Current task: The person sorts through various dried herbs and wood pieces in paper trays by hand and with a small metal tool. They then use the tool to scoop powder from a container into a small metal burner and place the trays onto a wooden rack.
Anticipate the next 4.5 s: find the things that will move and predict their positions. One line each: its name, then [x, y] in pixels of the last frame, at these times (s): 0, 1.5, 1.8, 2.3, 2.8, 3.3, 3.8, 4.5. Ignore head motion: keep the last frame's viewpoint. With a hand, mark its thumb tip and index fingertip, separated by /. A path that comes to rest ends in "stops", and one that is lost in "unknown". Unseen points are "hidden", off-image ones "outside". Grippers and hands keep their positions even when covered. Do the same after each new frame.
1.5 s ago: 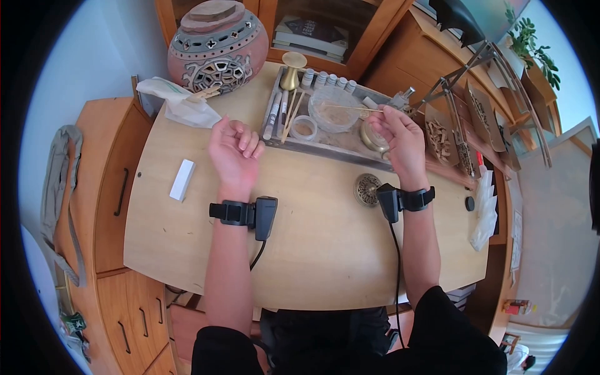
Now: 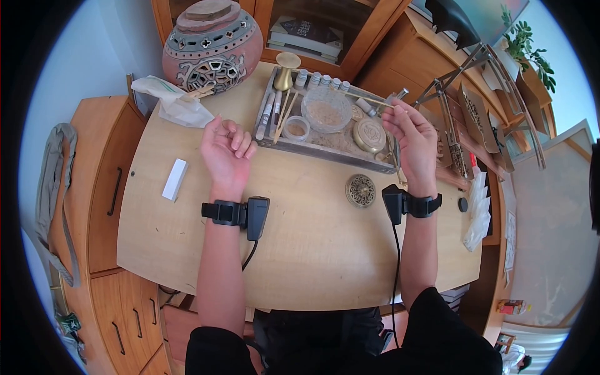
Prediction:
small long-handled brass spoon: [366, 98] [365, 100] [373, 94] [375, 90] [375, 90] [374, 89] [343, 114] [361, 100]
right hand: [399, 108]/[392, 101] [400, 109]/[389, 105] [412, 106]/[400, 101] [416, 106]/[405, 99] [416, 107]/[404, 100] [414, 107]/[403, 100] [366, 120]/[362, 113] [398, 110]/[387, 105]

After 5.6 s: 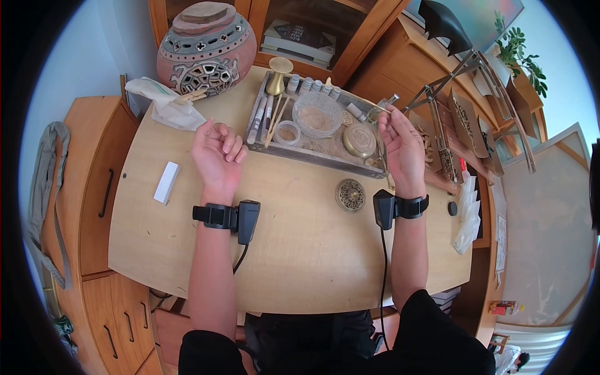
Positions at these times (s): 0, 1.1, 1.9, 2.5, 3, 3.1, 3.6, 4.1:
small long-handled brass spoon: [359, 97] [337, 117] [353, 104] [356, 103] [336, 123] [338, 120] [351, 107] [354, 103]
right hand: [399, 114]/[387, 107] [371, 120]/[361, 118] [388, 116]/[378, 111] [391, 116]/[379, 109] [365, 121]/[358, 119] [369, 121]/[361, 119] [385, 117]/[375, 112] [387, 117]/[376, 111]

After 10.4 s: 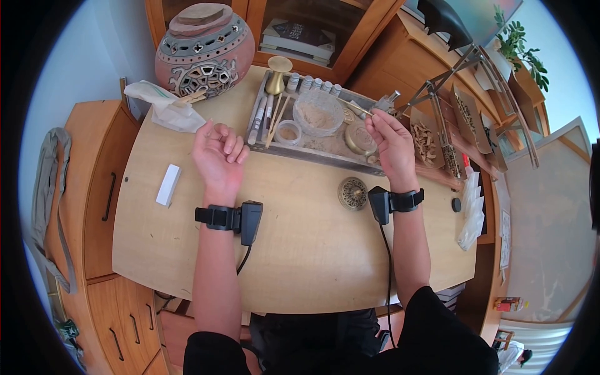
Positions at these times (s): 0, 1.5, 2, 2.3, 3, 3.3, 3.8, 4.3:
small long-handled brass spoon: [348, 104] hidden [353, 101] [346, 107] [339, 117] [348, 123] [358, 158] [363, 162]

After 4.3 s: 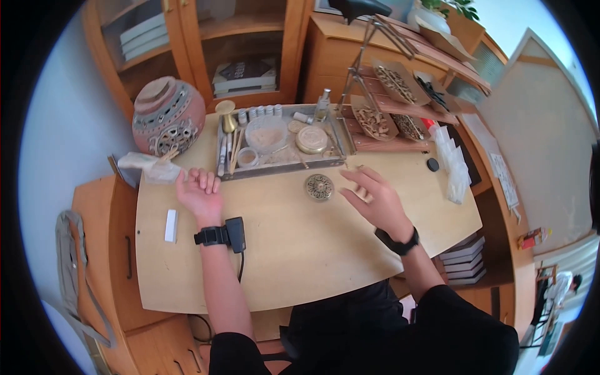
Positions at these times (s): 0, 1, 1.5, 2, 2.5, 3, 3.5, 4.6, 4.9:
brown paper tray of green herbs: [442, 37] [456, 47] [443, 41] [373, 254] [362, 268] [370, 268] stops
bunch of dried green herbs: hidden [458, 45] [441, 39] [363, 252] [357, 267] [352, 261] [359, 263] [356, 260] [363, 258]
left hand: [180, 168]/[194, 176] [441, 23]/[419, 34] [419, 18]/[411, 32] [321, 264]/[325, 278] [317, 275]/[308, 281] [349, 275]/[351, 255] [350, 272]/[350, 255] [350, 271]/[356, 252] [353, 269]/[360, 254]
right hand: [344, 192]/[344, 174] [405, 254]/[401, 242] [409, 251]/[404, 244] [407, 246]/[402, 239] [377, 273]/[373, 252] [363, 268]/[359, 253] [375, 266]/[369, 255] [366, 267]/[359, 252] [375, 260]/[368, 247]

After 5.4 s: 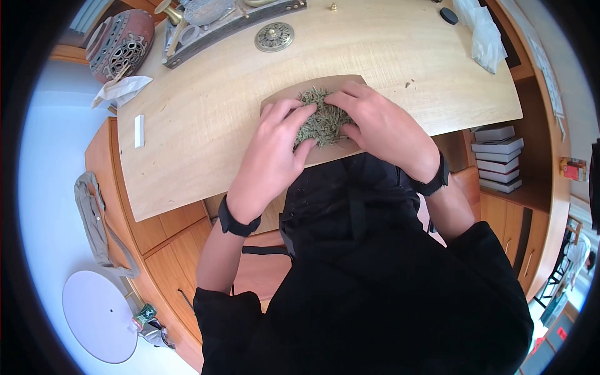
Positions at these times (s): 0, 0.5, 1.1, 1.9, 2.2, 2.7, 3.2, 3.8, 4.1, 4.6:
bunch of dried green herbs: [321, 118] [321, 105] [317, 100] [328, 76] [337, 82] [334, 106] [320, 120] [322, 107] [324, 96] [329, 90]
left hand: [310, 139]/[314, 108] [313, 119]/[312, 98] [303, 106]/[309, 80] [306, 85]/[303, 60] [311, 94]/[310, 74] [311, 118]/[316, 104] [316, 140]/[312, 101] [307, 119]/[309, 102] [300, 108]/[305, 91] [305, 104]/[310, 87]
right hand: [348, 125]/[330, 100] [340, 113]/[319, 86] [335, 102]/[320, 77] [336, 83]/[320, 56] [339, 90]/[323, 65] [340, 109]/[327, 94] [338, 129]/[321, 98] [339, 106]/[318, 87] [342, 96]/[325, 80] [341, 91]/[325, 76]

